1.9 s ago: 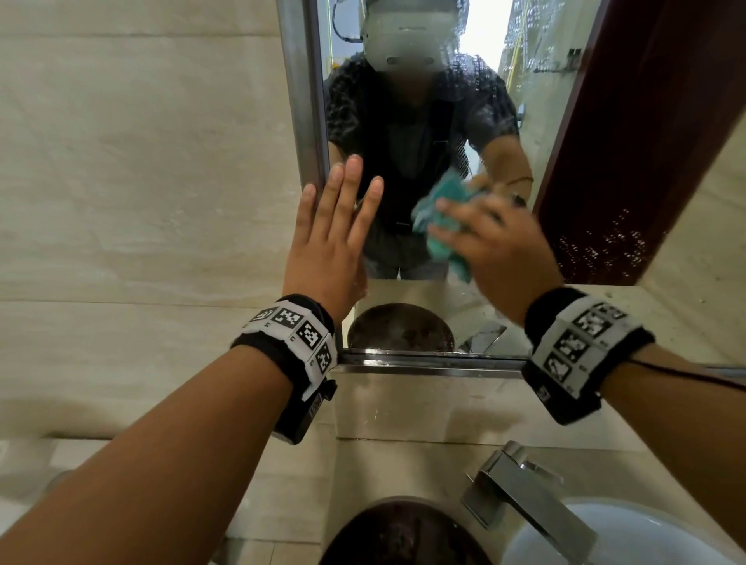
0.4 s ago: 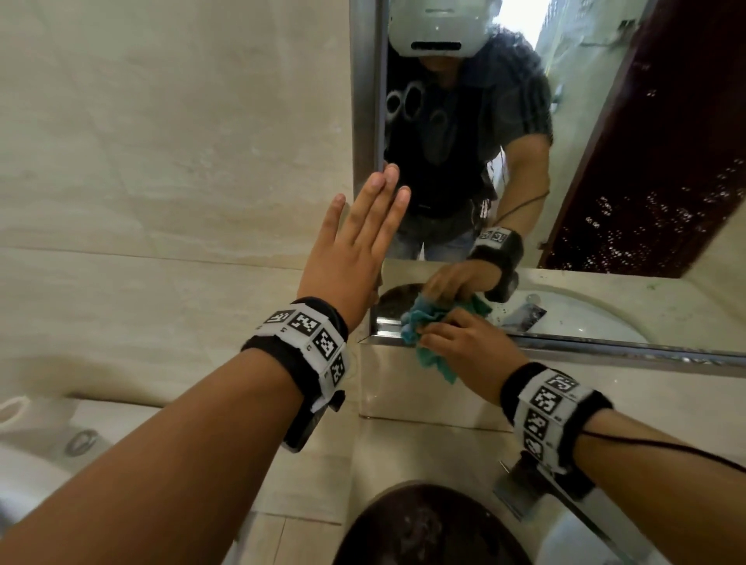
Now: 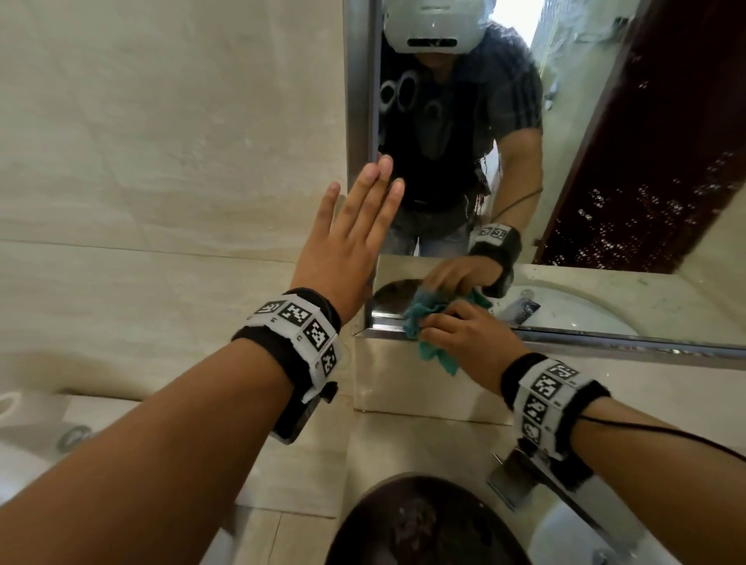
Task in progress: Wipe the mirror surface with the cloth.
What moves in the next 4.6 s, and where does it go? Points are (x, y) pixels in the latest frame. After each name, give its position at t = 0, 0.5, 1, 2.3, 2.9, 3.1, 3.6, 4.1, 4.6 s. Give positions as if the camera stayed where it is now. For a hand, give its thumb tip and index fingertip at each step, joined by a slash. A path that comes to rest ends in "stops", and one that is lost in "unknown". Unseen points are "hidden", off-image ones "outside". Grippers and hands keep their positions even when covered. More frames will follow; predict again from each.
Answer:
teal cleaning cloth: (429, 331) (418, 313) (442, 323) (400, 315) (402, 319) (460, 311) (481, 302) (475, 307) (512, 197)
left hand: (368, 265)/(395, 179) (389, 255)/(448, 212) (385, 257)/(446, 212) (386, 254)/(445, 213) (382, 260)/(441, 214) (402, 284)/(452, 203) (438, 284)/(475, 178) stops
right hand: (452, 370)/(425, 340) (448, 347)/(418, 331) (476, 355)/(438, 328) (416, 353)/(392, 333) (427, 359)/(395, 334) (488, 352)/(454, 321) (502, 339)/(477, 315) (490, 333)/(473, 310) (520, 220)/(509, 188)

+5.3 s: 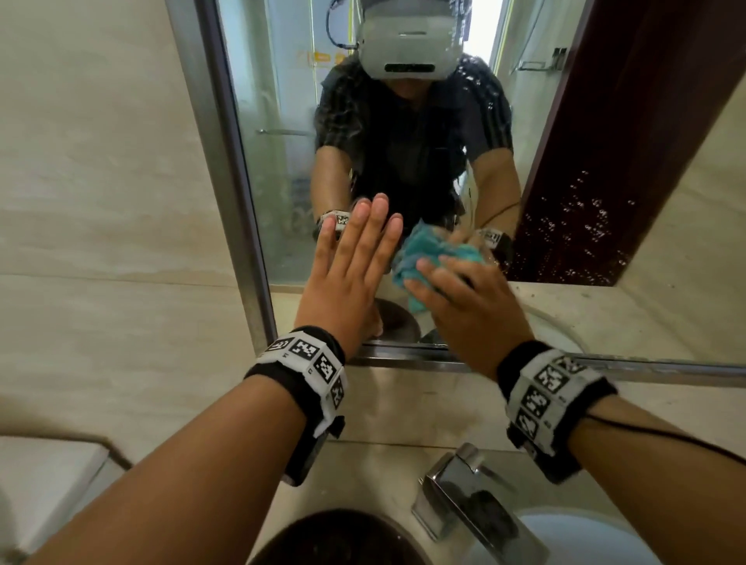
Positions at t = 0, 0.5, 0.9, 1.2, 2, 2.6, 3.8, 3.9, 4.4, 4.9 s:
teal cleaning cloth: (422, 262) (418, 263) (427, 242) (422, 261) (454, 353) (439, 333) (468, 217) (427, 307) (442, 244) (434, 201)
left hand: (379, 300)/(388, 216) (385, 305)/(388, 216) (387, 312)/(387, 217) (379, 309)/(388, 218) (381, 321)/(384, 217) (382, 320)/(387, 215) (377, 323)/(383, 217) (378, 321)/(385, 218) (393, 302)/(395, 188) (390, 253)/(400, 115)
right hand: (431, 297)/(414, 271) (432, 298)/(415, 264) (429, 259)/(418, 234) (428, 277)/(415, 252) (480, 386)/(449, 358) (470, 357)/(432, 334) (463, 245)/(463, 210) (444, 333)/(425, 302) (453, 271)/(443, 239) (451, 233)/(435, 193)

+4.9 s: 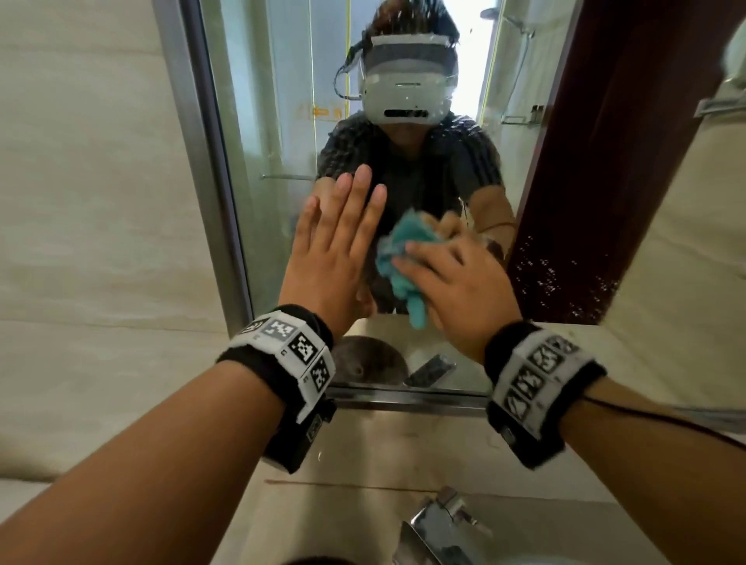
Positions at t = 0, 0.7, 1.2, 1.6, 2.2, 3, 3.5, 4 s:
teal cleaning cloth: (403, 259) (407, 260) (421, 351) (423, 352) (418, 374) (397, 385) (387, 382) (405, 386)
left hand: (367, 303)/(370, 191) (371, 298)/(372, 192) (393, 368)/(400, 277) (387, 341)/(400, 279) (397, 362)/(397, 278) (368, 352)/(393, 290) (372, 349)/(395, 289) (367, 341)/(400, 291)
right hand: (419, 286)/(404, 252) (425, 279)/(408, 251) (442, 359)/(418, 349) (446, 376)/(422, 357) (443, 401)/(415, 379) (412, 410)/(396, 392) (408, 401)/(389, 389) (419, 399)/(402, 388)

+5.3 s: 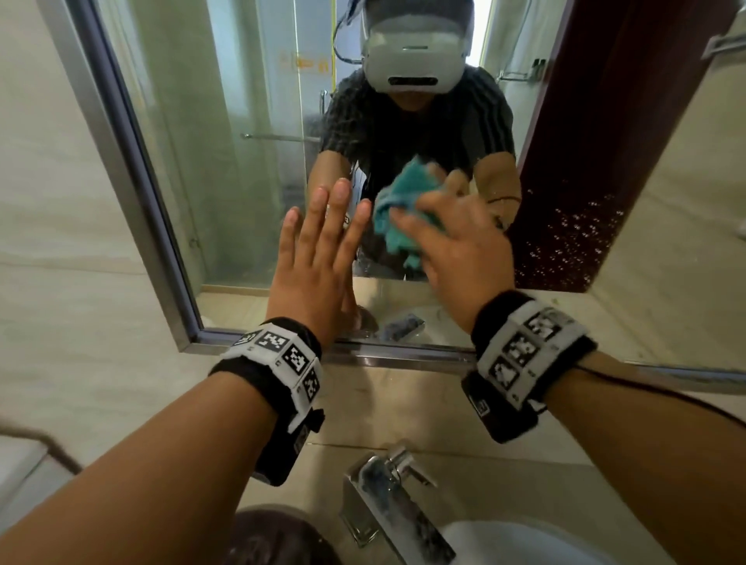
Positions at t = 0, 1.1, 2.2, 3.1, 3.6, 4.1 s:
teal cleaning cloth: (403, 212) (371, 287) (412, 270) (417, 256) (435, 234) (476, 201)
left hand: (369, 313)/(355, 202) (327, 307)/(338, 210) (397, 276)/(385, 154) (388, 288)/(381, 155) (384, 292)/(382, 158) (413, 327)/(409, 214)
right hand: (414, 248)/(399, 211) (385, 317)/(367, 288) (426, 303)/(405, 270) (440, 298)/(414, 267) (446, 271)/(430, 245) (482, 223)/(477, 192)

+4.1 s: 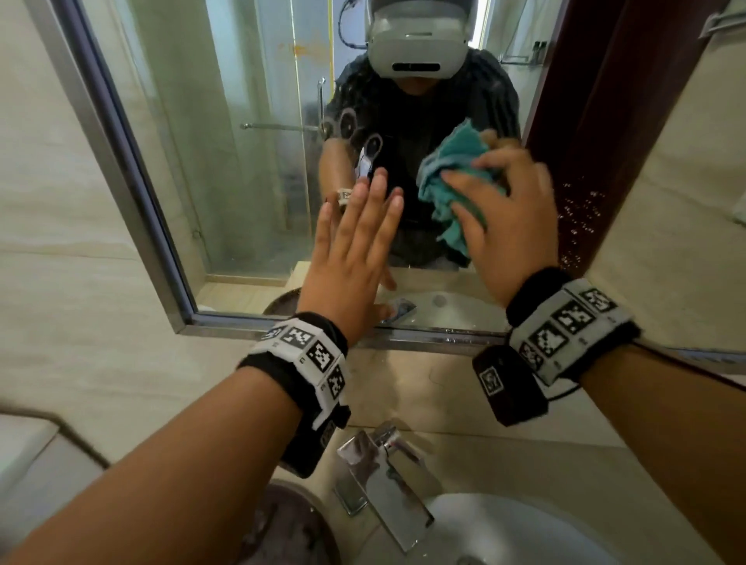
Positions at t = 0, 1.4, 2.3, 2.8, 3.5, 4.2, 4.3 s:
teal cleaning cloth: (452, 183) (470, 329) (438, 328) (474, 313) (496, 172) (450, 300) (455, 293)
left hand: (397, 308)/(388, 197) (387, 313)/(386, 211) (392, 318)/(390, 209) (422, 312)/(402, 203) (433, 301)/(432, 184) (445, 281)/(428, 189) (432, 290)/(429, 188)
right hand: (459, 205)/(453, 175) (494, 367)/(476, 345) (455, 361)/(442, 341) (492, 341)/(475, 321) (500, 205)/(494, 165) (465, 322)/(448, 298) (469, 315)/(455, 288)

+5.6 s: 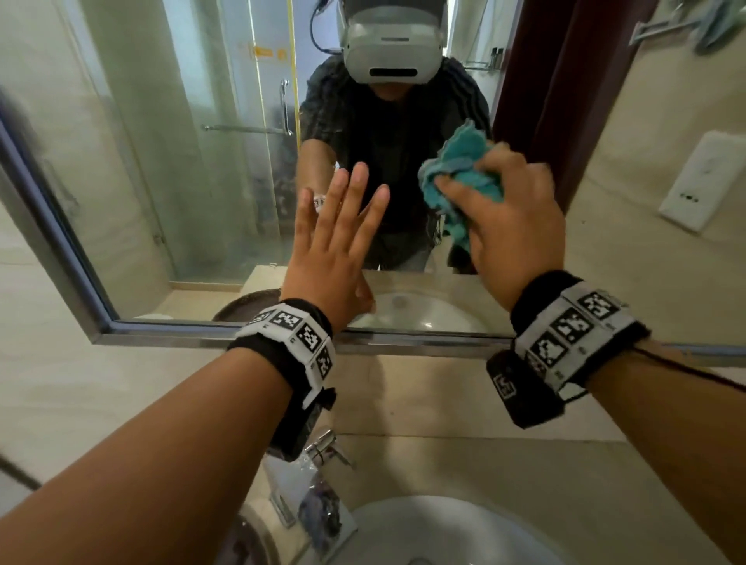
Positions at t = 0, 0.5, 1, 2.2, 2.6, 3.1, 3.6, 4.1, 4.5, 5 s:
teal cleaning cloth: (457, 182) (462, 222) (426, 331) (480, 424) (603, 504) (546, 445) (533, 460) (525, 486) (520, 472) (510, 456)
left hand: (372, 304)/(374, 189) (375, 309)/(371, 191) (371, 301)/(374, 190) (360, 367)/(365, 346) (469, 446)/(452, 402) (547, 374)/(514, 354) (501, 313)/(458, 285) (411, 433)/(448, 375) (415, 366)/(398, 350) (445, 423)/(444, 402)
right hand: (456, 210)/(448, 175) (463, 245)/(455, 215) (443, 359)/(426, 337) (696, 350)/(661, 353) (687, 301)/(645, 294) (637, 280)/(629, 296) (613, 277)/(634, 284) (585, 416)/(562, 400) (583, 355)/(557, 386) (596, 414)/(573, 306)

